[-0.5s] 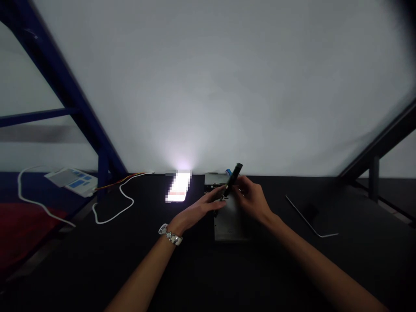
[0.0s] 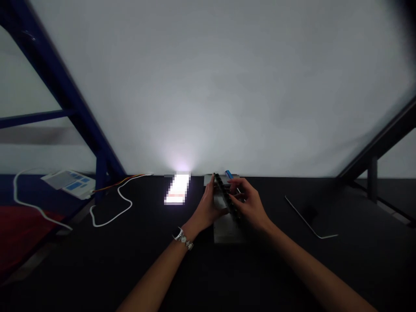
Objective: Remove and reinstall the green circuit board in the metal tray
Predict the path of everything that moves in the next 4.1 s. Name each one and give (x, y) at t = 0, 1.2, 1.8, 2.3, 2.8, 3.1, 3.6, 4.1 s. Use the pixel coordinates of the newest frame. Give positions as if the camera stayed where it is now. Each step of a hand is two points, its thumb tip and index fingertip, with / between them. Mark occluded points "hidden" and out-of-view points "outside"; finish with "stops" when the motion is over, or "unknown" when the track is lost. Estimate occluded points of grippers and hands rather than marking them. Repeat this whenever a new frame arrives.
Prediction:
green circuit board: (228, 200) (223, 202) (234, 209) (236, 210) (225, 205) (231, 204) (218, 204) (216, 205)
left hand: (231, 210)/(217, 175) (220, 194)/(214, 171) (230, 200)/(225, 183) (228, 199)/(225, 184) (212, 186)/(217, 194) (220, 192)/(225, 199) (215, 188)/(228, 200) (211, 187)/(225, 194)
right hand: (228, 196)/(227, 187) (238, 203)/(234, 195) (234, 205)/(237, 203) (234, 203)/(237, 202) (238, 200)/(246, 199) (239, 195)/(245, 198) (232, 205)/(231, 205) (230, 204)/(232, 208)

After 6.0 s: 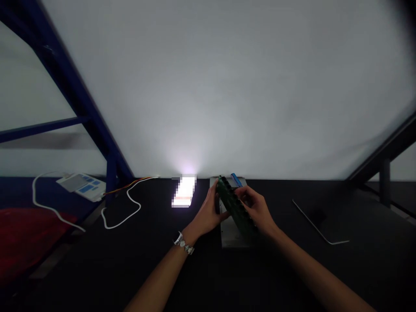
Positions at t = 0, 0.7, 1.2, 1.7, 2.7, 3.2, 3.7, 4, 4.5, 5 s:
green circuit board: (235, 207) (228, 201) (234, 204) (236, 210) (235, 203) (235, 203) (231, 199) (232, 198) (240, 207) (231, 205)
left hand: (233, 213)/(221, 179) (216, 200)/(212, 171) (219, 195)/(213, 170) (233, 200)/(227, 181) (228, 193)/(231, 192) (230, 193)/(232, 190) (223, 192)/(226, 178) (225, 196)/(230, 183) (236, 222)/(231, 187) (233, 212)/(223, 178)
right hand: (235, 198)/(235, 197) (241, 201)/(242, 204) (245, 205)/(240, 196) (236, 208)/(239, 204) (245, 198)/(245, 192) (238, 206)/(238, 198) (241, 201)/(241, 199) (243, 199)/(241, 195) (242, 198)/(238, 188) (235, 200)/(232, 201)

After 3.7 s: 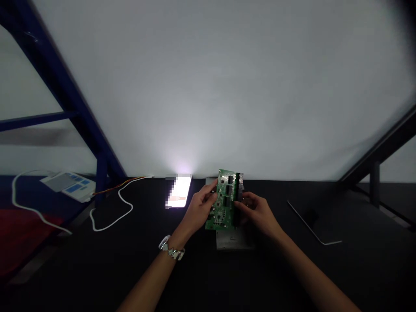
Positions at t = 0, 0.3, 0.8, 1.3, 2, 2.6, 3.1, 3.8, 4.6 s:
green circuit board: (226, 200) (228, 199) (235, 209) (226, 206) (225, 200) (232, 204) (231, 207) (234, 211) (230, 206)
left hand: (218, 193)/(221, 179) (220, 198)/(226, 184) (231, 224)/(226, 188) (228, 213)/(218, 179) (214, 200)/(208, 171) (219, 198)/(212, 171) (226, 200)/(220, 179) (218, 191)/(221, 187) (222, 196)/(226, 204)
right hand: (236, 202)/(236, 200) (238, 200)/(237, 196) (237, 199)/(234, 189) (230, 202)/(228, 202) (238, 201)/(237, 201) (242, 204)/(236, 195) (233, 208)/(233, 201) (235, 206)/(238, 202) (239, 199)/(246, 198)

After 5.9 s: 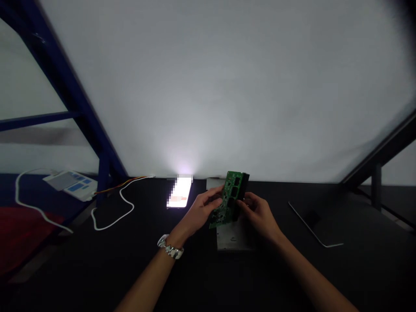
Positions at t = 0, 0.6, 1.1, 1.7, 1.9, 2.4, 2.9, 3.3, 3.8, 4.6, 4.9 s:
green circuit board: (231, 198) (229, 207) (227, 206) (229, 198) (223, 206) (238, 214) (230, 208) (219, 206) (229, 205) (238, 209) (231, 207)
left hand: (224, 201)/(228, 185) (229, 221)/(220, 182) (221, 206)/(213, 175) (216, 197)/(206, 168) (218, 196)/(209, 170) (234, 207)/(227, 185) (219, 192)/(226, 195) (218, 191)/(232, 203) (218, 189)/(221, 186) (214, 186)/(221, 189) (220, 191)/(225, 196)
right hand: (238, 202)/(236, 200) (231, 203)/(231, 190) (234, 205)/(236, 209) (240, 204)/(234, 200) (239, 207)/(235, 197) (233, 211)/(234, 204) (241, 200)/(246, 197) (233, 209)/(230, 200) (239, 202)/(239, 200) (235, 208)/(232, 206) (239, 201)/(244, 200)

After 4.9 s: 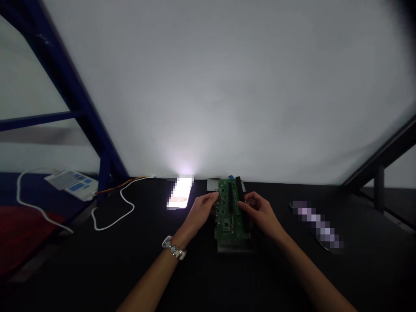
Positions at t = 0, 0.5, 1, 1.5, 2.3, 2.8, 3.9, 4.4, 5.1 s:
green circuit board: (231, 209) (218, 206) (231, 207) (239, 213) (231, 200) (234, 213) (227, 203) (230, 209) (237, 211)
left hand: (220, 193)/(226, 197) (216, 192)/(230, 207) (221, 195)/(225, 190) (224, 196)/(235, 193) (227, 202)/(232, 192) (229, 225)/(227, 189) (215, 204)/(213, 173) (218, 197)/(211, 172) (228, 199)/(225, 185)
right hand: (240, 202)/(244, 202) (232, 211)/(226, 202) (240, 202)/(240, 200) (233, 211)/(226, 207) (239, 202)/(237, 199) (234, 209)/(234, 197) (242, 201)/(238, 204) (245, 214)/(236, 200) (235, 216)/(235, 204)

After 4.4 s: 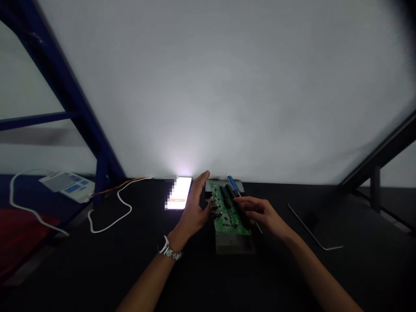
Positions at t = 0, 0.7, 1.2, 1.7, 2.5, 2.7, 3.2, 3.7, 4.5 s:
green circuit board: (229, 210) (235, 213) (233, 208) (226, 207) (240, 216) (241, 216) (226, 213) (227, 223) (230, 229)
left hand: (217, 198)/(210, 173) (227, 200)/(224, 186) (223, 196)/(230, 201) (223, 197)/(230, 197) (218, 193)/(232, 194) (216, 190)/(222, 193) (218, 199)/(220, 202) (220, 208)/(217, 218) (220, 210)/(217, 218)
right hand: (244, 215)/(235, 201) (234, 217)/(234, 205) (239, 205)/(245, 198) (232, 208)/(235, 207) (233, 218)/(228, 214) (234, 216)/(230, 209) (237, 209)/(237, 193) (236, 216)/(235, 203) (230, 219)/(234, 225)

